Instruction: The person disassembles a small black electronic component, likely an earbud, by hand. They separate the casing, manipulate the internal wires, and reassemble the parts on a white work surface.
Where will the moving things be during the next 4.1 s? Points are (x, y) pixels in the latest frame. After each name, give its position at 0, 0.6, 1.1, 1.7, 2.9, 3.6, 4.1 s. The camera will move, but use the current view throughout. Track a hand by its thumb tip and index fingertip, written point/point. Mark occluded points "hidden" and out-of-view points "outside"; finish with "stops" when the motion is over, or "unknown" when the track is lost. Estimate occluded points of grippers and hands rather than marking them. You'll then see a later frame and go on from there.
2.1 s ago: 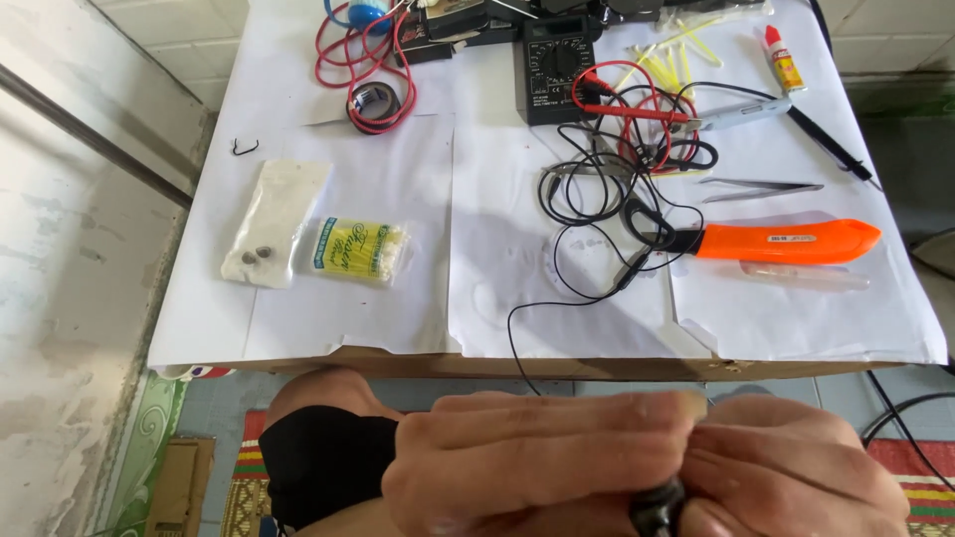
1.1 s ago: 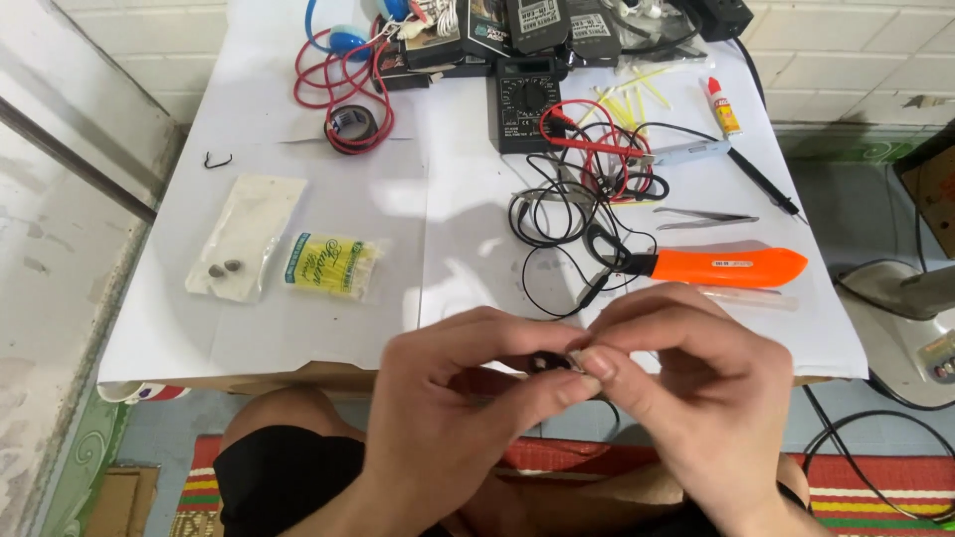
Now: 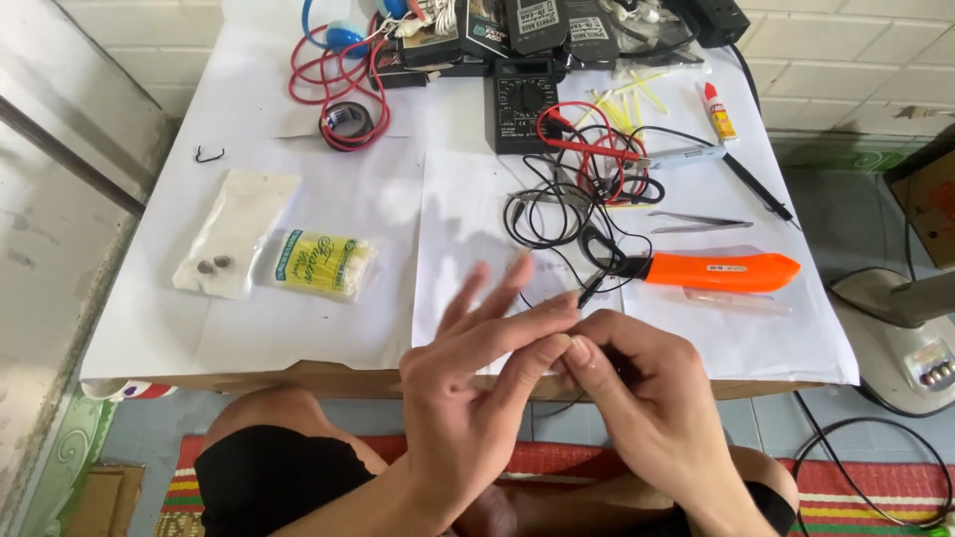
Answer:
black wired earbud: (571, 334) (569, 332) (561, 326) (490, 375) (609, 399) (615, 429) (623, 476)
left hand: (566, 345)/(572, 317) (570, 354)/(561, 340) (571, 357)/(546, 365) (412, 432)/(390, 398) (580, 449)/(600, 396) (608, 473)/(611, 446) (584, 485)/(578, 451)
right hand: (569, 348)/(554, 362) (587, 352)/(583, 350) (578, 340)/(585, 339) (538, 401)/(512, 378) (601, 419)/(614, 393) (619, 464)/(607, 423) (610, 473)/(629, 467)

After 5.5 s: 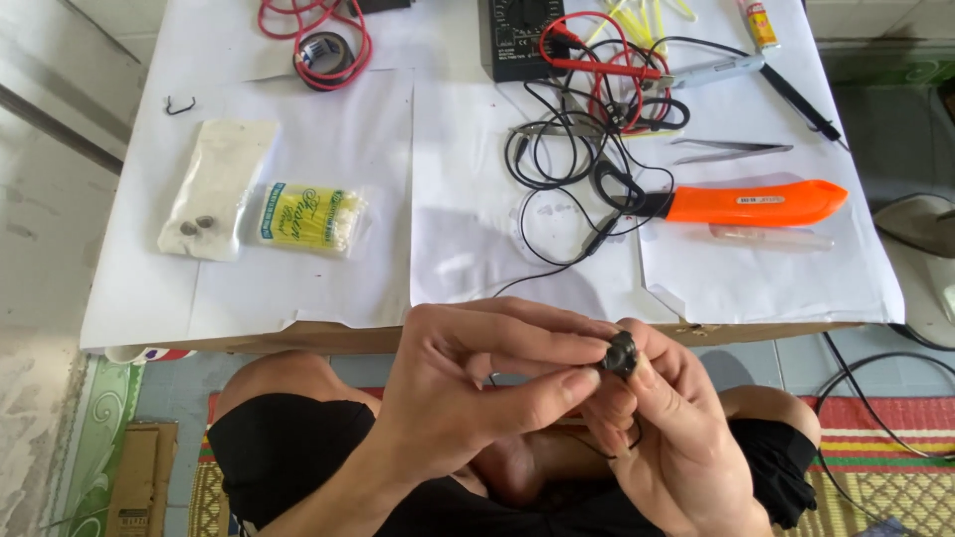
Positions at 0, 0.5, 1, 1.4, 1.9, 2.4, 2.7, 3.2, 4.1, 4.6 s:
black wired earbud: (619, 355) (615, 369) (589, 385) (581, 372) (566, 393) (549, 338) (544, 331) (545, 341) (536, 366) (529, 394)
left hand: (574, 391)/(586, 355) (583, 384)/(592, 356) (570, 394)/(575, 362) (569, 402)/(558, 361) (556, 419)/(554, 380) (527, 373)/(544, 311) (533, 359)/(543, 307) (528, 369)/(518, 315) (516, 388)/(486, 310) (509, 408)/(476, 331)
right hand: (637, 363)/(618, 370) (629, 388)/(628, 391) (575, 406)/(582, 365) (630, 396)/(577, 358) (566, 408)/(554, 449) (567, 356)/(554, 410) (560, 352)/(545, 407) (577, 336)/(616, 389) (576, 378)/(608, 381) (548, 421)/(541, 403)

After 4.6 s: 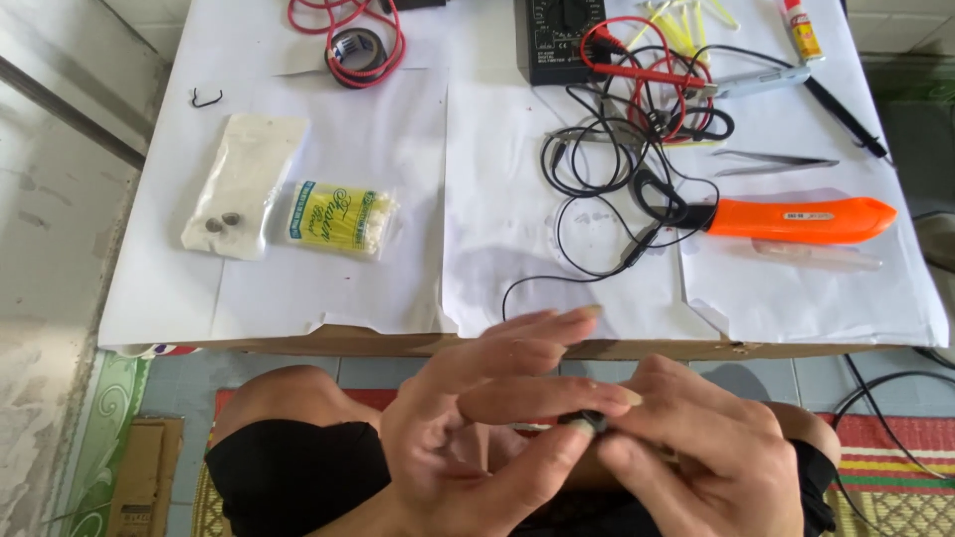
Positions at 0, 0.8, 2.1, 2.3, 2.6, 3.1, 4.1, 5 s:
black wired earbud: (586, 422) (592, 389) (580, 389) (587, 396) (603, 413) (594, 385) (619, 384) (652, 393)
left hand: (571, 440)/(544, 360) (589, 424)/(569, 303) (559, 375)/(556, 368) (572, 387)/(566, 378) (557, 390)/(549, 394) (582, 399)/(584, 374) (603, 400)/(592, 384) (668, 489)/(658, 437)
right hand: (599, 448)/(591, 428) (602, 402)/(608, 387) (608, 412)/(601, 430) (617, 417)/(605, 435) (631, 435)/(631, 483) (615, 418)/(611, 411) (650, 405)/(647, 363) (672, 430)/(632, 437)

